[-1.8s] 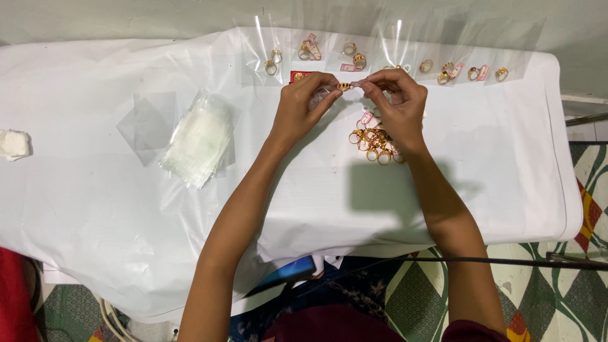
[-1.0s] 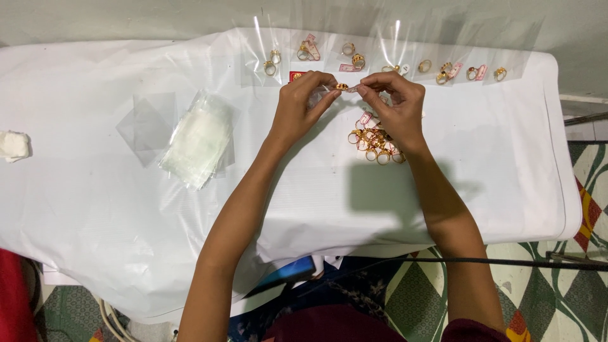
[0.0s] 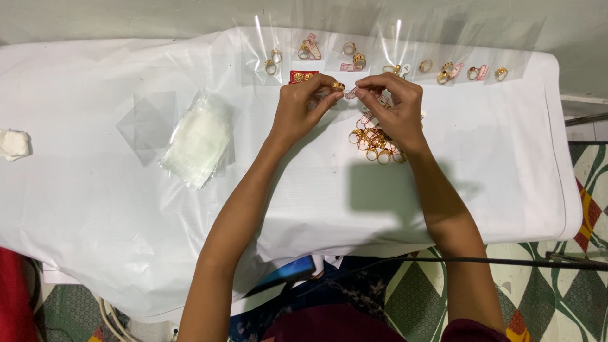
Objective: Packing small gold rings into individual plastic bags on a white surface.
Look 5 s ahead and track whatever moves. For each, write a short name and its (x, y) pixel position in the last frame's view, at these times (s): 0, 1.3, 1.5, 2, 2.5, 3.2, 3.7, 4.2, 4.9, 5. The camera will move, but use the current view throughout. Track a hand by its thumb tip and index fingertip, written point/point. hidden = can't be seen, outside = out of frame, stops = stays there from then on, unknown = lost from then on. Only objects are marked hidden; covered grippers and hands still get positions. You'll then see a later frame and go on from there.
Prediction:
gold ring with pink tag: (338, 86) (338, 85) (339, 86) (339, 90) (336, 96) (334, 93) (337, 97) (334, 97) stops
left hand: (341, 95)/(338, 86) (343, 96)/(340, 87) (342, 98)/(339, 87) (344, 100)/(342, 90) (345, 104)/(345, 94) stops
right hand: (358, 89)/(358, 84) (357, 90)/(353, 92) (354, 93)/(354, 87) (356, 92)/(351, 89) (351, 98)/(345, 94) (354, 97)/(353, 92) (353, 98)/(349, 96) (353, 100)/(346, 100) (352, 100)/(348, 101) (356, 99)/(349, 95)

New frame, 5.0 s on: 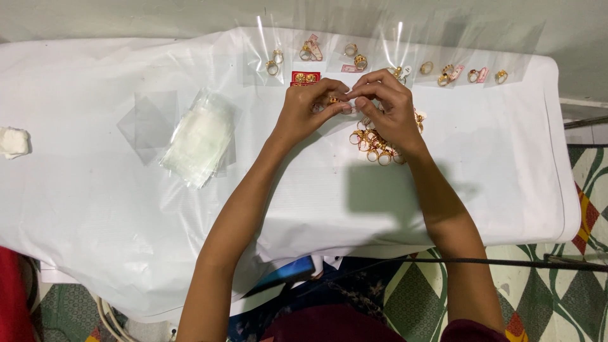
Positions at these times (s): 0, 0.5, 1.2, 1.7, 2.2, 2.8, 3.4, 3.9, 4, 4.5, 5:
gold ring with pink tag: (333, 99) (336, 106) (355, 102) (362, 78) (361, 69) (356, 68) stops
small clear plastic bag: (339, 103) (343, 105) (362, 98) (370, 72) (363, 64) (358, 63) stops
left hand: (348, 108)/(345, 91) (353, 121)/(357, 83) (344, 114)/(348, 84) (316, 79)/(311, 53) (203, 105)/(205, 88) (204, 84)/(206, 79) (195, 60)/(193, 57) (203, 43)/(196, 29) (212, 45)/(201, 26) (204, 60)/(189, 28) (192, 85)/(186, 66)
right hand: (357, 99)/(350, 95) (364, 93)/(354, 96) (378, 81)/(392, 53) (361, 80)/(372, 56) (363, 74)/(374, 41) (366, 71)/(380, 37) (374, 74)/(372, 64) (383, 115)/(383, 104) (384, 117)/(382, 107) (381, 117)/(378, 108) (380, 119)/(378, 111)

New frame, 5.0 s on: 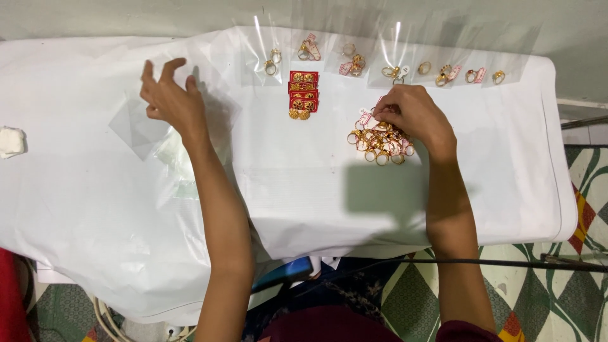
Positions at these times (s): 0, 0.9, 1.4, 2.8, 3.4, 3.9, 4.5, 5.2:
gold ring with white tag: (375, 113) (377, 113) (384, 85) (376, 73) (370, 79) (366, 78) (357, 82) (355, 80)
small clear plastic bag: hidden (150, 95) (140, 79) (324, 63) (326, 67) (328, 62) (346, 70) (342, 79)
left hand: (192, 83)/(187, 63) (165, 104)/(138, 87) (130, 68)/(128, 75) (323, 74)/(332, 49) (327, 63)/(328, 57) (328, 63)/(329, 38) (353, 88)/(357, 70) (352, 86)/(352, 84)
right hand: (379, 119)/(377, 111) (381, 118)/(381, 113) (384, 86)/(388, 92) (371, 83)/(374, 70) (365, 90)/(371, 71) (362, 88)/(366, 70) (355, 88)/(356, 74) (360, 80)/(363, 72)

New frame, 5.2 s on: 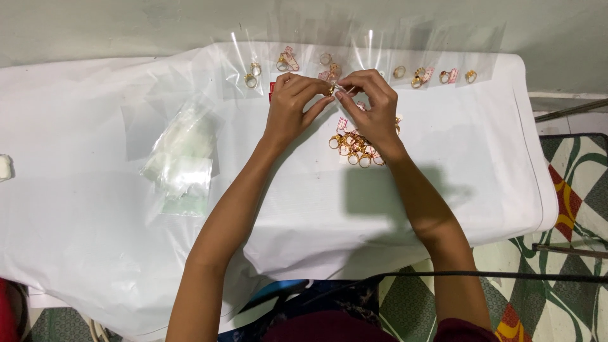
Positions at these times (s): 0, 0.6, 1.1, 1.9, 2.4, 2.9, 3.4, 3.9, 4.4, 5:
gold ring with white tag: (333, 90) (344, 92) (346, 92) (341, 99) (339, 94) (339, 92) (339, 95) (344, 94) stops
small clear plastic bag: (321, 89) (322, 85) (320, 75) (330, 96) (330, 92) (328, 93) (330, 93) (323, 77) (324, 76) (330, 80)
left hand: (332, 96)/(331, 94) (324, 89)/(329, 82) (318, 85)/(325, 59) (343, 107)/(344, 92) (338, 100)/(341, 88) (340, 101)/(339, 87) (341, 102)/(337, 91) (314, 89)/(325, 70) (316, 88)/(322, 71) (315, 89)/(328, 83)
right hand: (339, 89)/(340, 82) (345, 87)/(345, 76) (347, 88)/(346, 77) (343, 94)/(337, 94) (338, 98)/(336, 98) (343, 92)/(339, 91) (348, 92)/(345, 82) (348, 93)/(348, 85) (349, 94)/(347, 82) (349, 86)/(347, 79)

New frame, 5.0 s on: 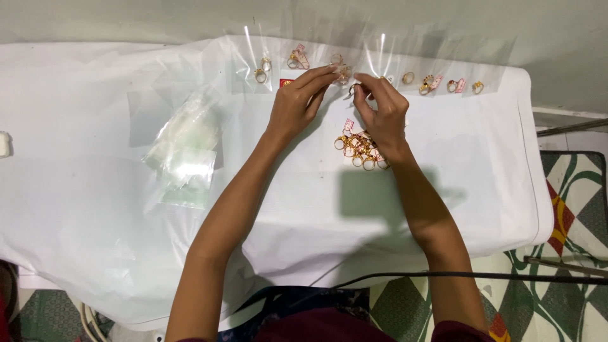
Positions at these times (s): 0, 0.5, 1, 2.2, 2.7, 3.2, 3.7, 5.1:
small clear plastic bag: (339, 77) (338, 77) (338, 78) (340, 84) (344, 87) (343, 88) (340, 93) (336, 87)
left hand: (324, 85)/(338, 79) (329, 86)/(339, 78) (331, 88)/(339, 80) (333, 91)/(343, 82) (336, 94)/(346, 84) (336, 94)/(345, 84) (347, 100)/(350, 85) (334, 90)/(338, 74)

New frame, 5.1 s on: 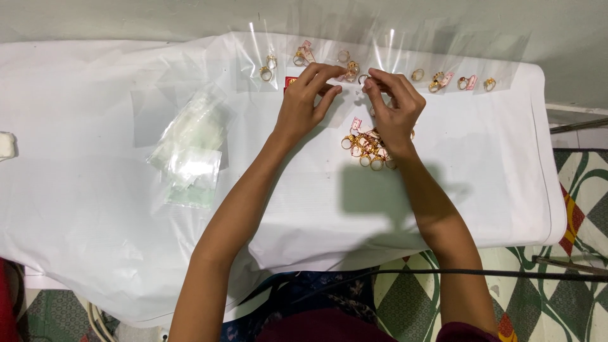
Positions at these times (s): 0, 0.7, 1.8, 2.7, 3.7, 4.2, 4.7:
small clear plastic bag: (342, 85) (343, 90) (196, 83) hidden hidden hidden hidden
small clear plastic bag: hidden hidden hidden (106, 83) (344, 104) (303, 96) (338, 86)
left hand: (340, 88)/(345, 72) (343, 98)/(341, 62) (200, 89)/(181, 62) (107, 71)/(92, 67) (331, 104)/(334, 100) (295, 73)/(294, 68) (327, 86)/(321, 69)

